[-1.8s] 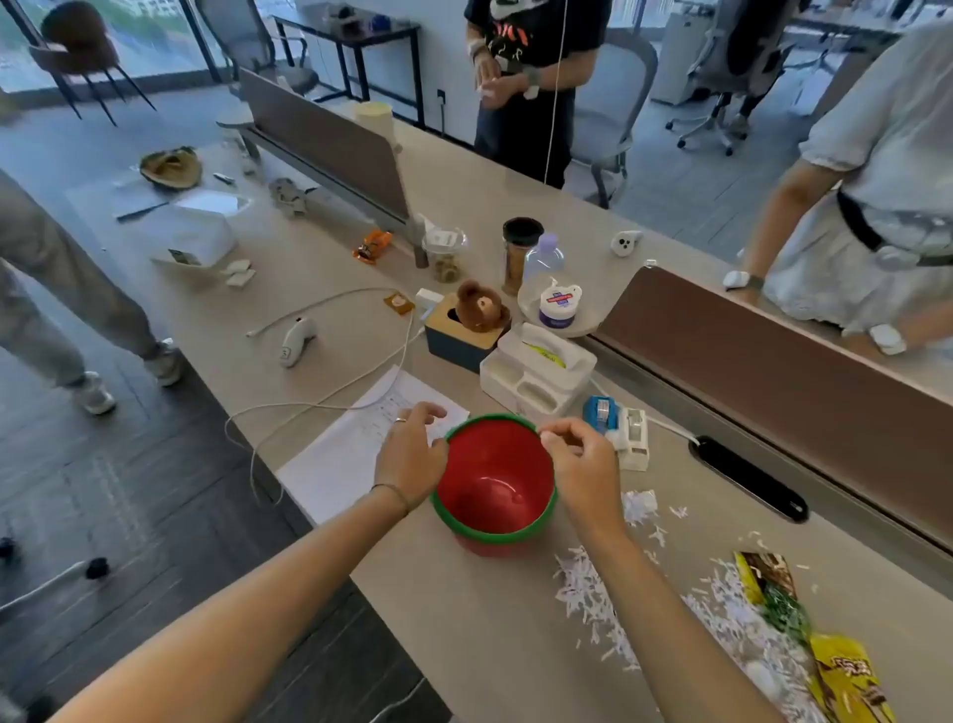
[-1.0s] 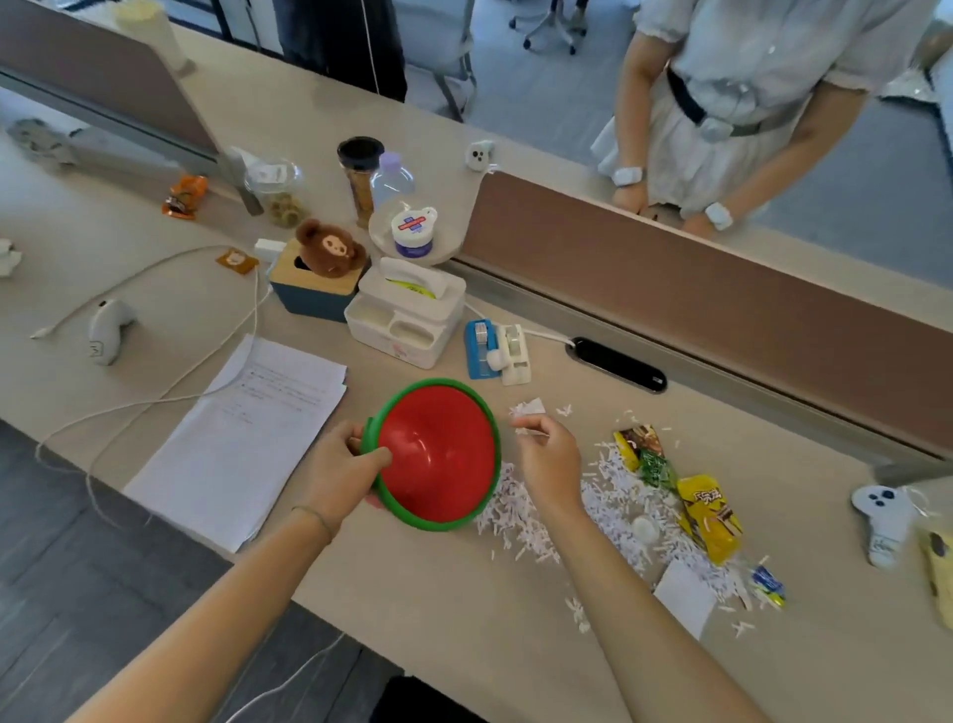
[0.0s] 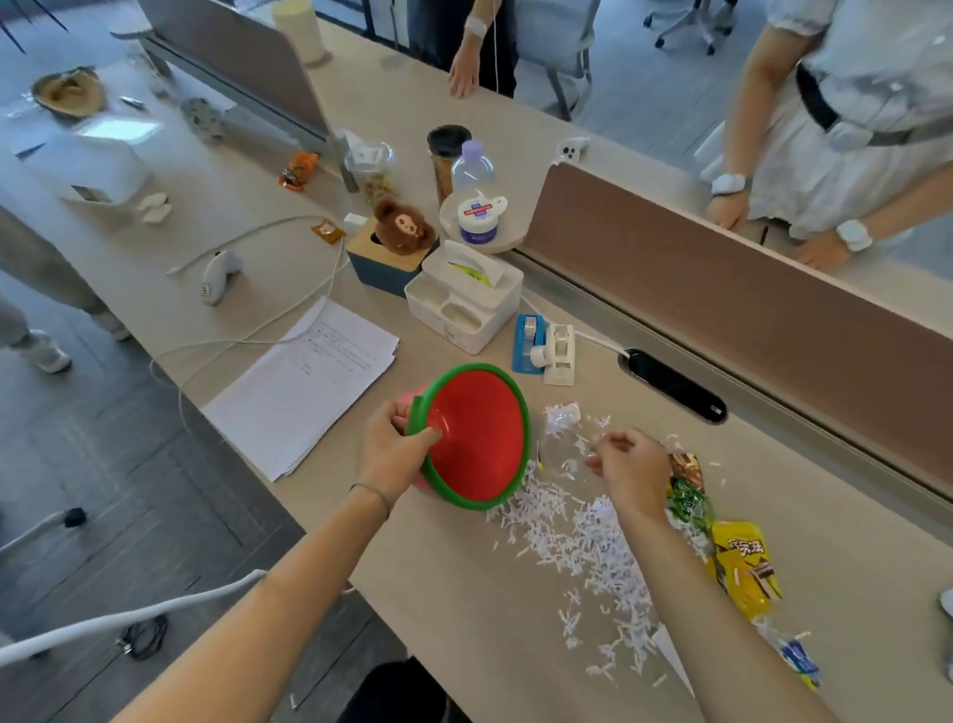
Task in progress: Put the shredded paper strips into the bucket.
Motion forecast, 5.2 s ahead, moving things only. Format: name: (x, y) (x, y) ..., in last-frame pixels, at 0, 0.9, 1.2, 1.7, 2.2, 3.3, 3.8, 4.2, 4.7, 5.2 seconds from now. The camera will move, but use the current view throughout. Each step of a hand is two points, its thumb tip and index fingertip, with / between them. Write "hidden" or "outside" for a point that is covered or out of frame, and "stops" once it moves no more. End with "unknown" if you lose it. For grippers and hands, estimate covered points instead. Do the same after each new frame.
red bucket with green rim: (468, 437) (450, 397) (458, 395) (456, 393) (444, 401) (552, 424) (578, 423) (579, 426) (570, 426) (560, 422)
small clump of white paper shreds: (561, 419) (559, 414) (553, 414) (552, 426) (499, 403) hidden hidden hidden hidden hidden
green snack wrapper: (688, 505) (688, 505) (688, 505) (688, 505) (688, 505) hidden (682, 484) (677, 499) (669, 449) (567, 450)
left hand: (446, 432)/(419, 427) (430, 394)/(411, 395) (437, 391)/(425, 385) (432, 388)/(421, 380) (431, 397)/(412, 401) (559, 422)/(529, 419) (586, 424)/(556, 422) (584, 427)/(557, 426) (578, 425)/(546, 428) (561, 426)/(540, 425)
right hand: (600, 439)/(597, 441) (563, 411)/(564, 394) (537, 423)/(555, 397) (546, 429)/(546, 425) (484, 411)/(485, 396) (677, 449)/(664, 439) (673, 499)/(689, 464) (677, 522)/(681, 489) (655, 452)/(669, 419) (623, 419)/(614, 408)

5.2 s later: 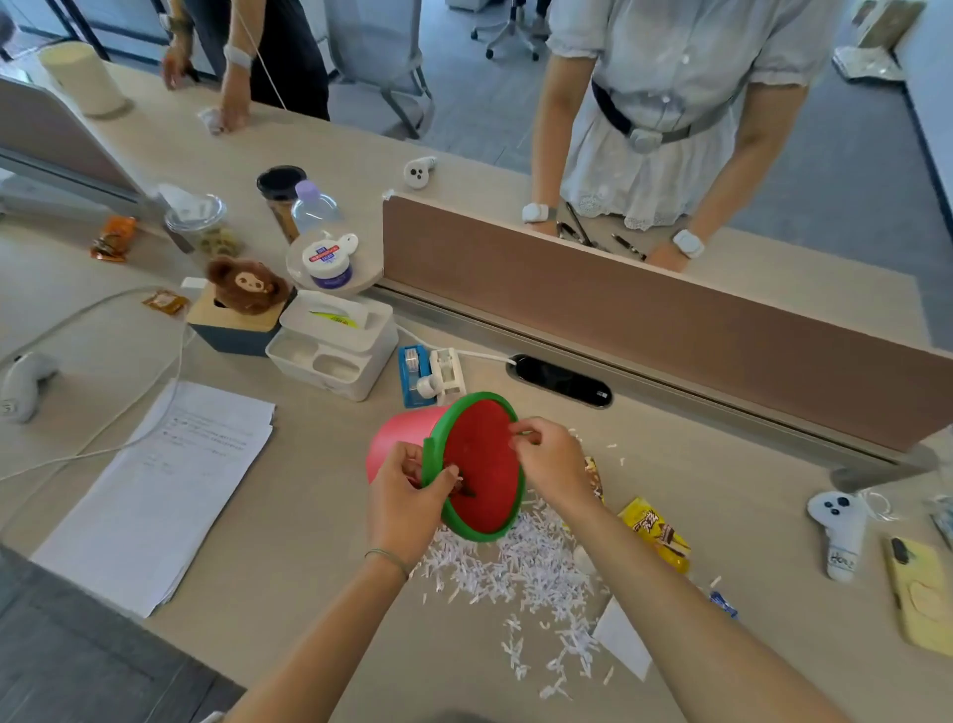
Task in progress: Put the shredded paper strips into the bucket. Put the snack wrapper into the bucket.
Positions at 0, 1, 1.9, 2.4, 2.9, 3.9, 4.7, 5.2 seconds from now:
red bucket with green rim: (451, 464) (467, 464) (452, 470) (473, 479) (477, 494) (466, 489) (492, 520) (499, 518)
green snack wrapper: (465, 489) (466, 490) (474, 496) (482, 503) hidden hidden hidden hidden
brown and yellow snack wrapper: (593, 477) (571, 471) (504, 461) hidden hidden hidden hidden hidden
small white paper ball: (584, 561) (584, 561) (584, 561) (584, 561) (576, 561) (527, 500) hidden hidden
white paper square: (622, 638) (622, 638) (622, 638) (622, 638) hidden hidden (628, 626) (622, 614)
left hand: (453, 467)/(430, 473) (460, 463)/(437, 467) (469, 466)/(443, 472) (477, 479)/(457, 484) (484, 498)/(462, 501) (487, 507)/(471, 509) (522, 542)/(505, 539) (522, 538)/(505, 537)
right hand: (513, 440)/(504, 430) (567, 505)/(570, 476) (492, 463)/(498, 444) (570, 479)/(555, 467) (549, 586)/(581, 532) (512, 508)/(521, 486) (633, 646)/(642, 602) (619, 632)/(635, 584)

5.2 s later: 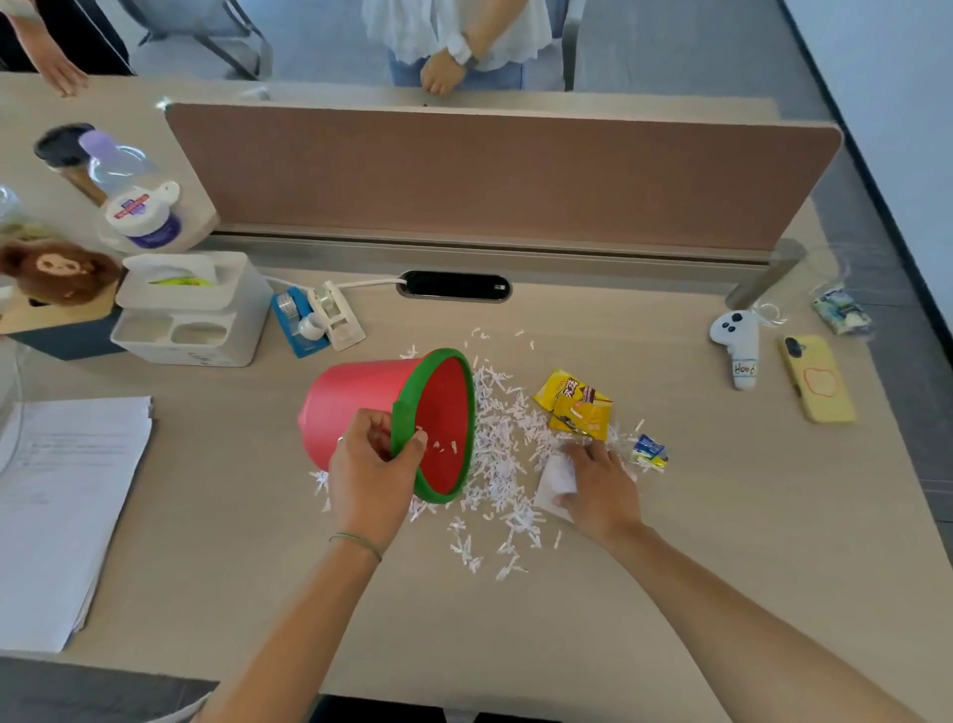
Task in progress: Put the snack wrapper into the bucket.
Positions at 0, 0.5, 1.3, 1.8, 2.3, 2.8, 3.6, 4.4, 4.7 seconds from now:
red bucket with green rim: (392, 422) (384, 423) (363, 402) (398, 393) (400, 389) (389, 393) (371, 392) (431, 404) (436, 404)
white paper square: (558, 483) (537, 447) (396, 411) (440, 390) (442, 384) (425, 387) hidden hidden hidden
yellow snack wrapper: (575, 405) (575, 405) (575, 405) (564, 397) (528, 413) (528, 383) (410, 401) (474, 412) (474, 413)
small blue candy wrapper: (649, 452) (649, 452) (649, 452) (649, 452) (649, 452) (649, 452) (649, 452) (630, 447) (603, 446)
left hand: (423, 434)/(401, 437) (417, 435)/(394, 437) (396, 415)/(378, 417) (437, 400)/(417, 402) (433, 399)/(412, 399) (424, 405)/(404, 406) (400, 402)/(377, 406) (467, 429)/(444, 420) (464, 429)/(441, 422)
right hand: (559, 500)/(566, 453) (539, 445)/(541, 440) (432, 411)/(422, 371) (558, 425)/(582, 370) (539, 443)/(542, 413) (540, 417)/(524, 401) (412, 379)/(405, 364) (639, 464)/(634, 442) (596, 470)/(598, 426)

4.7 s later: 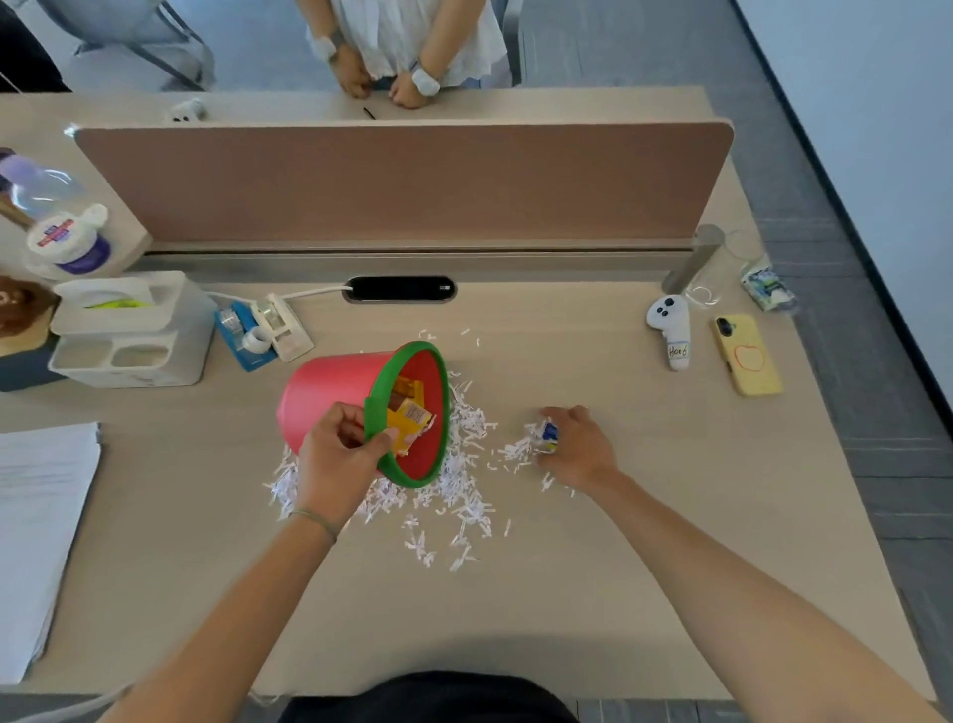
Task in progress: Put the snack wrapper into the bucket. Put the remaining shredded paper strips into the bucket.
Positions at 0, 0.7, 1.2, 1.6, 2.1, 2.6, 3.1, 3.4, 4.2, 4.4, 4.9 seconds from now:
red bucket with green rim: (369, 410) (353, 419) (343, 423) (327, 420) (249, 424) (229, 437) (230, 443) (218, 445) (159, 464) (137, 479) (67, 530)
pile of shredded paper strips: (451, 474) (451, 474) (451, 474) (451, 474) (427, 457) (419, 459) (432, 455) (418, 477) (418, 477) (418, 477) (376, 473)
yellow snack wrapper: (407, 416) (389, 424) (373, 428) (354, 429) (264, 421) (241, 429) (239, 434) (220, 435) (131, 448) (107, 451) (35, 510)
small blue candy wrapper: (548, 435) (536, 434) (527, 432) (392, 405) (278, 455) (254, 464) (253, 469) (240, 471) hidden hidden hidden
left hand: (399, 432)/(375, 427) (377, 442)/(354, 440) (372, 442)/(351, 438) (355, 437)/(329, 442) (269, 441)/(241, 448) (249, 449)/(226, 458) (246, 462)/(220, 473) (236, 463)/(206, 477) (164, 476)/(159, 496) (142, 492)/(131, 517) (72, 548)/(53, 574)
right hand: (540, 459)/(543, 417) (510, 456)/(514, 432) (523, 432)/(517, 416) (375, 400)/(380, 393) (424, 427)/(432, 391) (408, 462)/(398, 428) (409, 443)/(412, 420) (348, 412)/(352, 403) (206, 429)/(178, 428) (164, 434)/(151, 431) (284, 475)/(261, 449)

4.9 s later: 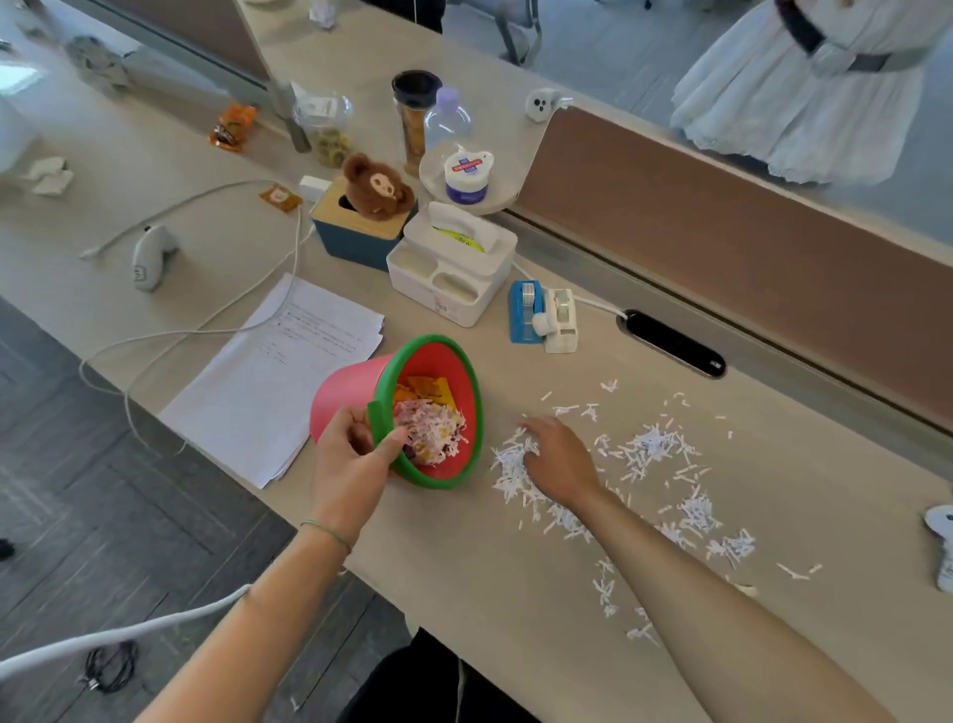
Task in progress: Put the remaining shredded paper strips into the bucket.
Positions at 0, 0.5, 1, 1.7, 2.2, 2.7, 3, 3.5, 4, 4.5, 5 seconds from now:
red bucket with green rim: (402, 411) (410, 419) (414, 418) (408, 423) (404, 395) (418, 390) (445, 382) (453, 369) (467, 377) (486, 382) (511, 388)
pile of shredded paper strips: (573, 492) (612, 509) (619, 513) (620, 480) (610, 483) (638, 505) (638, 484) (647, 486) (635, 491) (639, 489) (640, 502)
yellow snack wrapper: (426, 394) (434, 402) (444, 403) (432, 386) (424, 374) (441, 371) (468, 364) (474, 350) (488, 357) (514, 362) (541, 367)
left hand: (402, 429)/(376, 439) (421, 435)/(386, 445) (434, 438)/(398, 447) (423, 443)/(397, 451) (400, 415)/(382, 420) (423, 412)/(404, 412) (447, 407)/(428, 410) (453, 390)/(434, 394) (471, 401)/(452, 403) (496, 405)/(475, 406) (519, 414)/(496, 413)
right hand: (531, 456)/(516, 420) (528, 506)/(525, 463) (555, 476)/(539, 469) (441, 424)/(449, 404) (515, 429)/(533, 395) (498, 465)/(525, 421) (527, 428)/(558, 395) (542, 452)/(572, 413) (567, 448)/(596, 412) (581, 464)/(599, 428) (668, 408)/(684, 388)

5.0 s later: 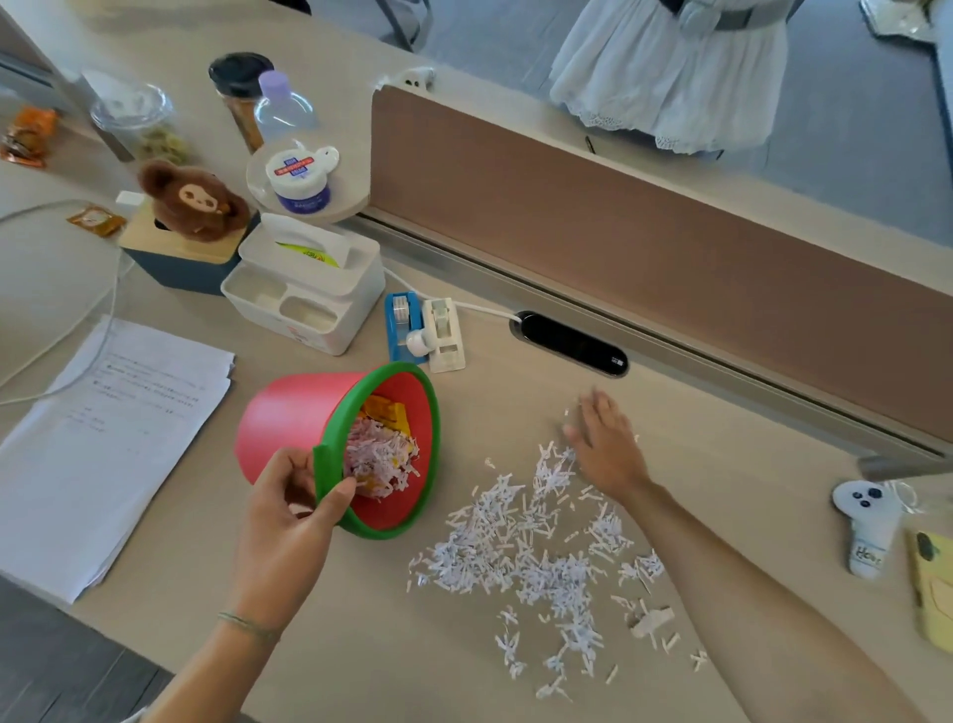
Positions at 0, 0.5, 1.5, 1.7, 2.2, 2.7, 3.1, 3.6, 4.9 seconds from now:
red bucket with green rim: (345, 447) (362, 447) (367, 465) (366, 476) (361, 476) (351, 465) (335, 467) (310, 454) (326, 446)
pile of shredded paper strips: (529, 549) (527, 549) (510, 543) (501, 541) (485, 542) (492, 544) (446, 568) stops
yellow snack wrapper: (384, 414) (399, 418) (411, 445) (411, 453) (404, 454) (392, 442) (372, 439) hidden (347, 423)
left hand: (355, 481)/(330, 481) (365, 483)/(344, 483) (367, 502)/(350, 495) (375, 512)/(350, 502) (360, 510)/(341, 500) (346, 499)/(327, 494) (332, 494)/(311, 492) (310, 477)/(288, 480) (294, 471)/(286, 466)
right hand: (566, 421)/(585, 393) (587, 489)/(602, 444) (554, 557)/(587, 518) (501, 546)/(535, 499) (526, 518)/(531, 513) (554, 481)/(563, 500) (496, 419)/(499, 443) (371, 401)/(358, 400) (416, 437)/(386, 393)

